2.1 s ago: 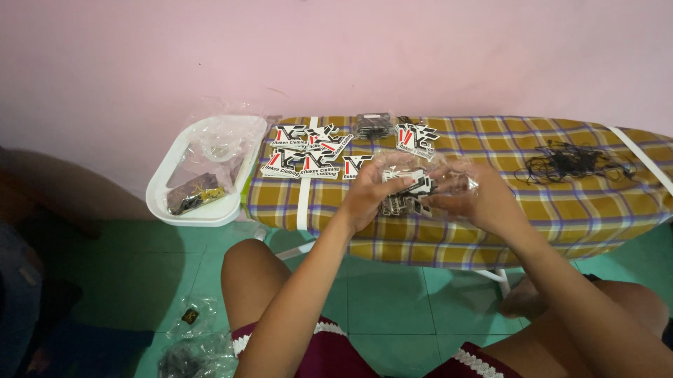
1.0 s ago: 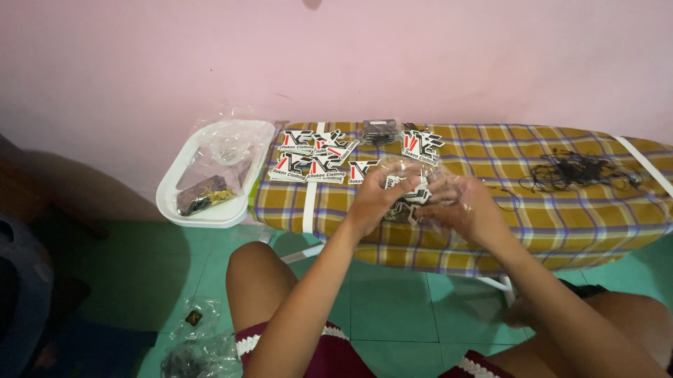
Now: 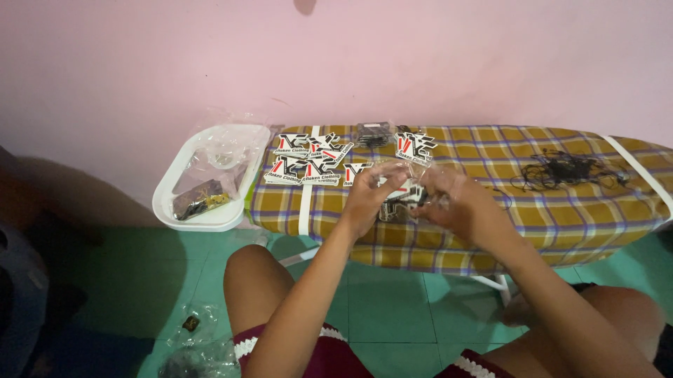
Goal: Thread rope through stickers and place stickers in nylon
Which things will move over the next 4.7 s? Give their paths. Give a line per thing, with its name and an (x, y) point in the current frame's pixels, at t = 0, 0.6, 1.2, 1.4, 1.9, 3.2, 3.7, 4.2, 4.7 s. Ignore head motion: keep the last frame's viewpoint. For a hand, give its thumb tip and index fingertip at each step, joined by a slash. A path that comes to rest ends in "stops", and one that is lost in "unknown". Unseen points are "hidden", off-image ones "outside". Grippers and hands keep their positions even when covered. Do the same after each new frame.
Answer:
clear plastic bag of stickers: (408, 186) (391, 181) (407, 173) (408, 182) (412, 183) (426, 175) (423, 184) (418, 180) (471, 150)
left hand: (411, 176)/(411, 169) (371, 163)/(375, 162) (367, 163)/(375, 154) (393, 174)/(393, 156) (397, 173)/(396, 174) (417, 205)/(405, 165) (412, 201)/(405, 168) (408, 197)/(400, 165) (393, 178)/(397, 169)
right hand: (416, 218)/(415, 187) (433, 209)/(429, 198) (424, 174)/(428, 166) (418, 178)/(423, 170) (434, 181)/(435, 174) (446, 169)/(447, 167) (411, 152)/(462, 76) (418, 188)/(424, 114) (480, 132)/(479, 127)

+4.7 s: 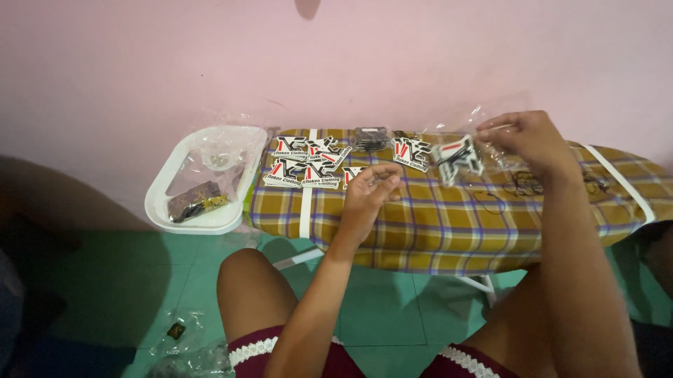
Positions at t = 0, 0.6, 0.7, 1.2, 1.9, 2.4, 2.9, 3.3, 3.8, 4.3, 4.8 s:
clear plastic bag of stickers: (471, 155) (477, 156) (488, 155) stops
Noken Clothing logo sticker: (351, 176) (351, 176) (351, 176) (351, 176) (351, 176) (351, 176) (351, 176) (351, 176) (363, 168) (374, 160) (380, 154)
thin black string: (487, 200) (487, 200) (487, 200) (487, 200) (487, 200) (487, 200) (487, 200) (479, 194) (415, 142) hidden hidden
left hand: (398, 181)/(401, 173) (406, 187)/(407, 189) (405, 186)/(406, 190) (358, 170)/(366, 189) (371, 170)/(376, 191) (369, 173)/(373, 191) (356, 175)/(363, 191) (323, 181)/(355, 193) (373, 181)/(370, 152) (373, 171)/(384, 158) (391, 152)/(388, 144)
right hand: (479, 139)/(478, 133) (464, 136)/(491, 94) (451, 143)/(469, 102) (403, 154)/(402, 131) (404, 166)/(414, 135) (456, 146)/(451, 151) (497, 194)/(498, 188) (480, 192)/(479, 194) (414, 134)/(415, 146) (400, 158)/(417, 170) (413, 144)/(430, 162)

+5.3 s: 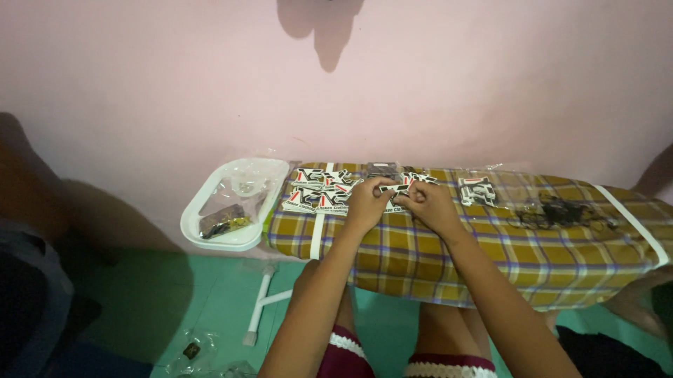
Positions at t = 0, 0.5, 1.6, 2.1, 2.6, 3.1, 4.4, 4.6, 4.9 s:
left hand: (394, 194)/(398, 185) (390, 193)/(396, 184) (378, 191)/(383, 180) (377, 187)/(377, 172) (397, 197)/(399, 180) (397, 200)/(404, 180) (392, 192)/(400, 182) (393, 197)/(398, 186) (383, 193)/(395, 187)
right hand: (397, 201)/(412, 201) (403, 200)/(394, 191) (401, 209)/(399, 197) (399, 208)/(395, 205) (405, 194)/(404, 190) (406, 197)/(407, 192) (400, 194)/(394, 192) (402, 192)/(400, 190) (400, 192)/(404, 189)

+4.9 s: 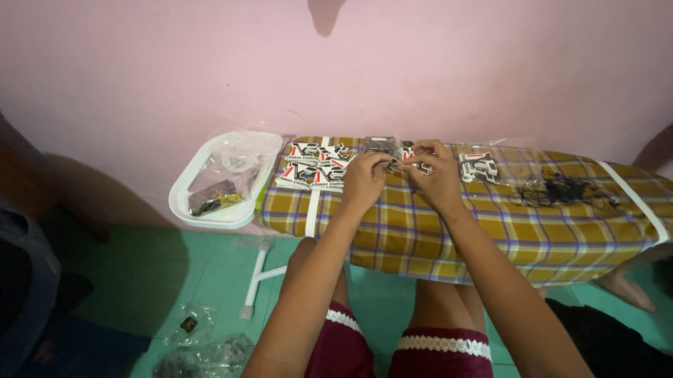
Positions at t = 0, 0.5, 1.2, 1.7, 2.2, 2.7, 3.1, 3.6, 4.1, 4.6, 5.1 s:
Noken Clothing logo sticker: (391, 166) (389, 163) (404, 204) (398, 200) (404, 210) stops
black-backed Noken Clothing sticker: (381, 144) (381, 144) (381, 144) (381, 144) (381, 144) (381, 144) (381, 144) (381, 144) (377, 145) (394, 155) (413, 136)
thin black string: (403, 164) (439, 147) (440, 151) hidden hidden hidden hidden hidden hidden hidden hidden
thin black string: hidden hidden hidden hidden hidden hidden hidden hidden hidden (518, 177) (482, 173)
left hand: (382, 168)/(394, 161) (380, 168)/(389, 158) (404, 195)/(415, 191) (402, 200)/(417, 184) (416, 210)/(400, 201) (409, 205)/(414, 195) (367, 169)/(363, 156) (361, 178)/(362, 159) (362, 156)/(368, 143) (385, 159)/(392, 152) (404, 134)/(405, 125)
right hand: (400, 167)/(404, 163) (467, 137)/(468, 142) (451, 137)/(455, 139) (456, 177)/(458, 186) (385, 299)/(388, 297) (383, 315)/(377, 297) (412, 178)/(414, 178) (432, 169)/(436, 171) (506, 206)/(514, 206) (515, 161)/(513, 158) (472, 141)/(467, 127)

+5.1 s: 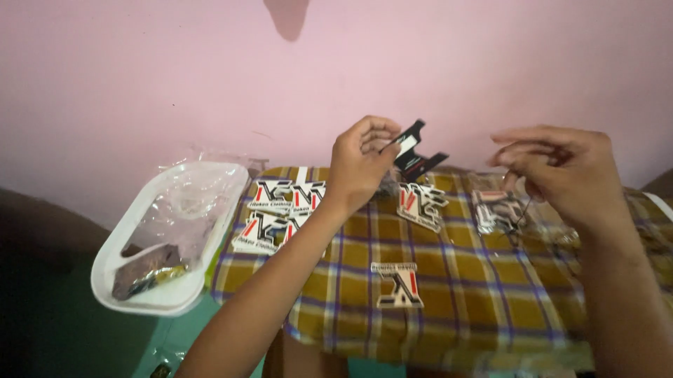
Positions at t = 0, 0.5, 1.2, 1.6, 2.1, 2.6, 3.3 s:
black-backed Noken Clothing sticker: (414, 152) (409, 118) (416, 134) (387, 129) (396, 132) (407, 131) (405, 127)
thin black string: (516, 210) (442, 134) (431, 133) (406, 154) (408, 146) (422, 140) (422, 138)
left hand: (400, 146)/(401, 132) (398, 113)/(405, 107) (401, 119)/(400, 109) (384, 120)/(377, 123) (397, 121)/(386, 128) (407, 116)/(412, 104) (395, 121)/(400, 102)
right hand: (502, 158)/(496, 136) (444, 134)/(445, 135) (436, 132)/(437, 131) (410, 156)/(407, 151) (408, 150)/(406, 147) (423, 141)/(423, 140) (425, 137)/(428, 144)

